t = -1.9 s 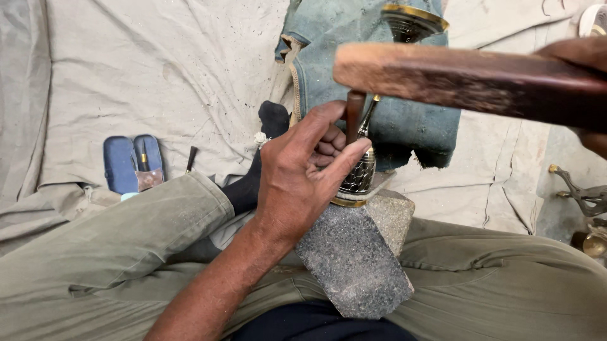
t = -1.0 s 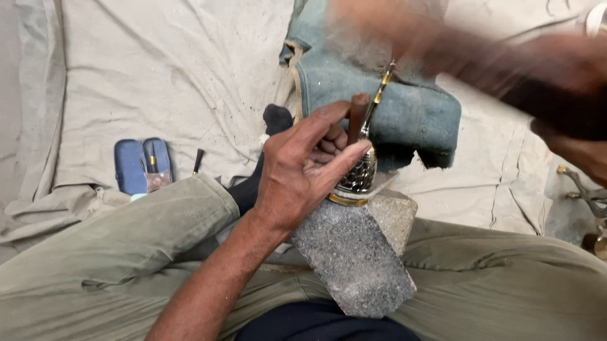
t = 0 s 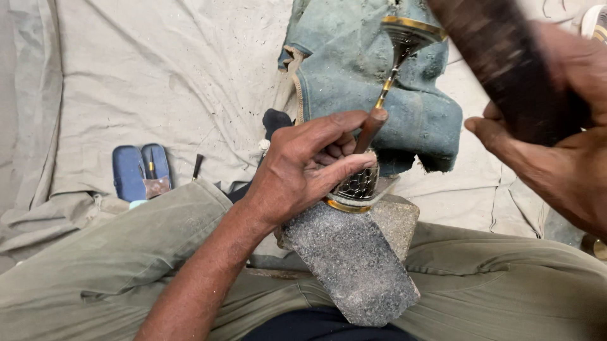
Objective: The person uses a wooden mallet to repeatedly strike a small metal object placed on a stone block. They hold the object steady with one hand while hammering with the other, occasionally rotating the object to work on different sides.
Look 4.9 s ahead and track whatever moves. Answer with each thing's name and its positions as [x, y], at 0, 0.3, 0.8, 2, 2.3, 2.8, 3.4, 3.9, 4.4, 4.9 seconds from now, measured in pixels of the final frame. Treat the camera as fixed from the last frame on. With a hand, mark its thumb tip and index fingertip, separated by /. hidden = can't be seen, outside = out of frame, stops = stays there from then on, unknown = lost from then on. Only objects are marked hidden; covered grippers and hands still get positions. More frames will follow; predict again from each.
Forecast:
wooden mallet: [503, 62] [496, 71] [495, 138] [499, 90] [450, 94] [552, 85] [555, 94] [480, 129] [468, 105] [473, 105]
small brown chisel: [369, 133] [371, 134] [372, 141] [391, 133] [391, 135] [392, 136] [395, 137] [397, 142] stops
engraved black and gold goblet: [377, 109] [375, 109] [362, 151] [380, 139] [379, 142] [378, 142] [379, 138] [375, 146] [381, 113] [379, 110]
left hand: [367, 169]/[369, 117] [368, 166]/[370, 116] [370, 172]/[382, 122] [393, 163]/[389, 119] [394, 164]/[390, 124] [395, 167]/[391, 121] [393, 167]/[394, 121] [393, 173]/[400, 119] [385, 175]/[393, 124] [383, 175]/[397, 126]
right hand: [472, 130]/[460, 87] [466, 136]/[458, 92] [518, 180]/[529, 151] [500, 147]/[498, 91] [500, 152]/[501, 92] [494, 145]/[501, 128] [510, 160]/[509, 105] [511, 173]/[519, 129] [495, 164]/[507, 101] [507, 174]/[510, 129]

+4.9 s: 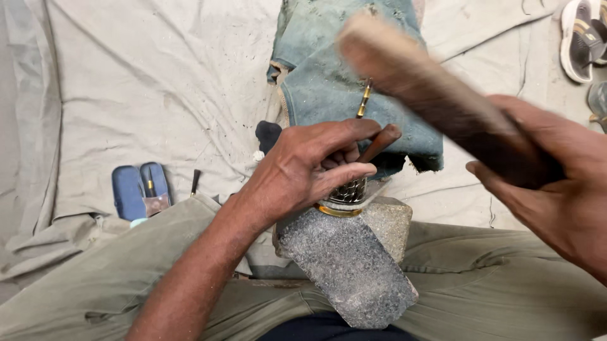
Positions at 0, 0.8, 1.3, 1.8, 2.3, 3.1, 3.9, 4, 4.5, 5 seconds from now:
wooden mallet: [451, 104] [588, 185] [572, 214] [566, 161] [559, 49] [476, 127] [441, 161] [470, 125] [451, 160] [570, 118]
small brown chisel: [377, 145] [386, 151] [348, 123] [346, 130] [337, 134] [372, 179] [382, 183] [380, 182] [379, 182] [386, 171]
engraved black and gold goblet: [359, 116] [360, 117] [352, 140] [357, 139] [356, 142] [365, 154] [403, 110] [393, 152] [389, 163] [372, 153]
left hand: [369, 176]/[377, 129] [371, 181]/[386, 134] [363, 159]/[362, 111] [354, 164]/[346, 126] [353, 159]/[338, 128] [376, 196]/[379, 157] [380, 207]/[379, 170] [378, 207]/[382, 166] [383, 200]/[387, 166] [380, 196]/[381, 153]
right hand: [487, 167]/[487, 125] [534, 227]/[534, 209] [526, 201]/[548, 198] [519, 148]/[531, 125] [509, 93]/[530, 75] [518, 194]/[531, 156] [540, 203]/[535, 166] [539, 201]/[536, 164] [534, 198]/[549, 151] [522, 175]/[535, 149]

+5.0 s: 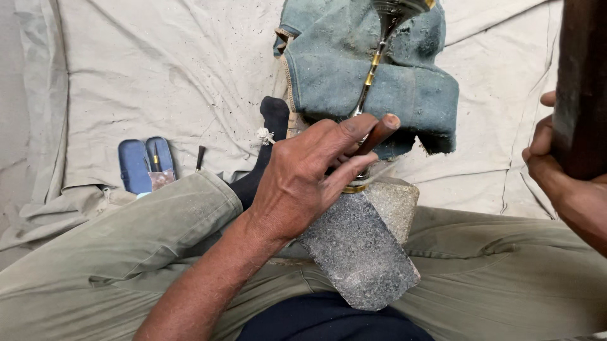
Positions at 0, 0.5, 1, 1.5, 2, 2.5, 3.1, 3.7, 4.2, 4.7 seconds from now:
wooden mallet: [582, 85] [572, 74] [432, 111] [562, 70] [580, 72] [402, 113] [424, 77] [389, 108] [525, 67] [592, 174]
small brown chisel: [377, 136] [376, 136] [373, 140] [373, 136] [371, 134] [357, 148] [315, 153] [279, 157] [333, 138] [365, 136]
engraved black and gold goblet: [358, 112] [358, 108] [357, 112] [355, 108] [353, 107] [381, 57] [389, 126] [389, 126] [344, 109] [348, 104]
left hand: [370, 164]/[371, 115] [369, 165]/[368, 121] [368, 165]/[369, 116] [366, 164]/[363, 124] [366, 165]/[366, 117] [355, 168]/[355, 137] [363, 250]/[377, 240] [296, 184]/[285, 149] [340, 168]/[340, 122] [362, 169]/[370, 116]
right hand: [525, 148]/[542, 122] [510, 146]/[521, 105] [504, 148]/[507, 108] [496, 147]/[496, 102] [483, 139]/[498, 83] [490, 159]/[491, 113] [474, 175]/[494, 124] [450, 179]/[456, 132] [460, 171]/[480, 134] [537, 161]/[557, 153]

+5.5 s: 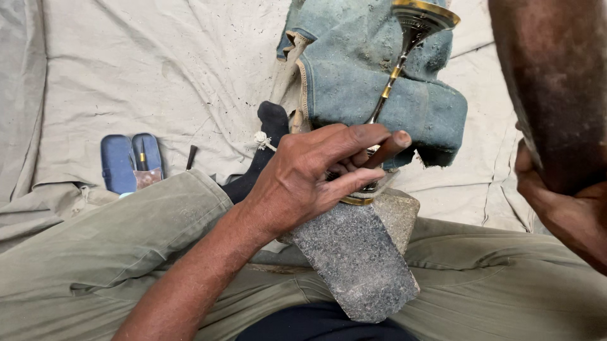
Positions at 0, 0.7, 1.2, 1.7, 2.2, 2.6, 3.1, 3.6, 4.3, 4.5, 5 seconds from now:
wooden mallet: [558, 90] [501, 119] [586, 116] outside [551, 83] [501, 109] [500, 128] [589, 82] [605, 128] [565, 90] outside
small brown chisel: [387, 152] [390, 152] [392, 148] [387, 146] [365, 132] [379, 139] [382, 144] [387, 139] [390, 142] [388, 138] [377, 122]
engraved black and gold goblet: [374, 118] [373, 120] [374, 116] [379, 113] [386, 107] [381, 107] [378, 108] [379, 105] [378, 106] [379, 104] [383, 95]
left hand: [376, 181]/[387, 136] [377, 180]/[390, 131] [378, 179]/[392, 130] [376, 177]/[389, 127] [368, 163]/[372, 113] [377, 170]/[390, 119] [375, 174]/[392, 123] [377, 174]/[399, 122] [378, 174]/[396, 124] [378, 171]/[395, 119] [377, 164]/[392, 109]
right hand: [531, 174]/[539, 152] [528, 175]/[534, 158] [532, 173]/[537, 160] [550, 157]/[559, 139] [521, 166]/[538, 154] [545, 155]/[544, 128] [550, 156]/[551, 134] [549, 171]/[554, 157] [543, 161]/[548, 146] [545, 165]/[551, 145] [551, 163]/[559, 137]

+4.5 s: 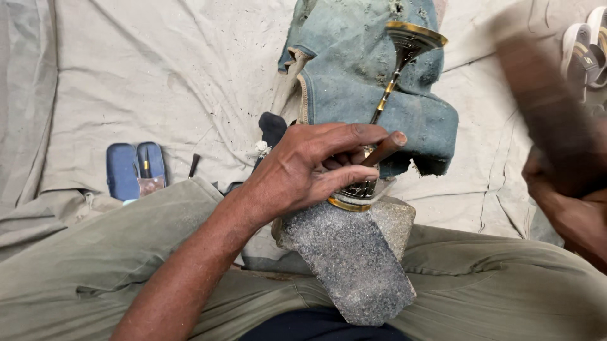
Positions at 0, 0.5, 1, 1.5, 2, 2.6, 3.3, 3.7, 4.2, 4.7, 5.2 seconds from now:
wooden mallet: [548, 106] [589, 164] [505, 132] [583, 136] [555, 159] [496, 148] [580, 180] [578, 172] [535, 75] [558, 68] [496, 115]
small brown chisel: [383, 151] [373, 135] [387, 149] [392, 148] [393, 147] [390, 149] [387, 141] [371, 122] [381, 130] stops
engraved black and gold goblet: [375, 119] [378, 111] [374, 117] [375, 114] [376, 113] [377, 111] [379, 107] [386, 91] [374, 116] stops
left hand: [375, 181]/[389, 133] [373, 174]/[387, 124] [378, 179]/[396, 128] [378, 182]/[396, 132] [379, 180]/[397, 132] [377, 179]/[394, 127] [375, 174]/[391, 124] [368, 159]/[374, 106] [373, 165]/[379, 115] stops
right hand: [533, 176]/[537, 157] [538, 174]/[544, 150] [529, 169]/[531, 148] [533, 180]/[536, 163] [531, 172]/[534, 157] [535, 170]/[543, 164] [542, 170]/[561, 145] [536, 163]/[565, 130] [541, 141]/[547, 124] [540, 133]/[547, 113] [551, 146]/[554, 120]

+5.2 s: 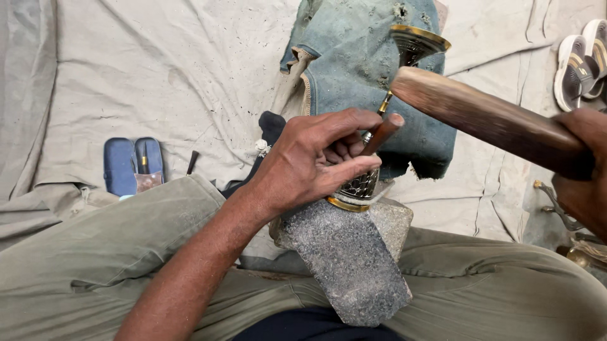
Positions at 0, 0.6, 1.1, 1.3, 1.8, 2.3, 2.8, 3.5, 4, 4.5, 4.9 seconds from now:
wooden mallet: [493, 121] [502, 93] [515, 53] [477, 67] [477, 71] [568, 76] [493, 79] [538, 65] [550, 70] [581, 99] [522, 63]
small brown chisel: [380, 135] [341, 136] [336, 137] [338, 139] [343, 140] [344, 139] [345, 143] [344, 141] [343, 145] [339, 141] [331, 133]
engraved black and gold goblet: [377, 116] [367, 134] stops
left hand: [374, 166]/[384, 118] [348, 172]/[346, 125] [345, 169]/[336, 122] [347, 171]/[341, 123] [348, 173]/[345, 127] [348, 172]/[347, 125] [348, 172]/[342, 132] [348, 173]/[343, 130] [347, 175]/[345, 129] [346, 174]/[342, 128] [345, 169]/[337, 119]
right hand: [546, 153]/[550, 128] [493, 173]/[504, 156] [499, 122]/[502, 89] [511, 128]/[522, 116] [484, 121]/[501, 106] [503, 122]/[516, 102] [456, 129]/[462, 99] [492, 132]/[482, 98] [492, 132]/[497, 110] [520, 125]/[539, 137] [529, 128]/[529, 89]

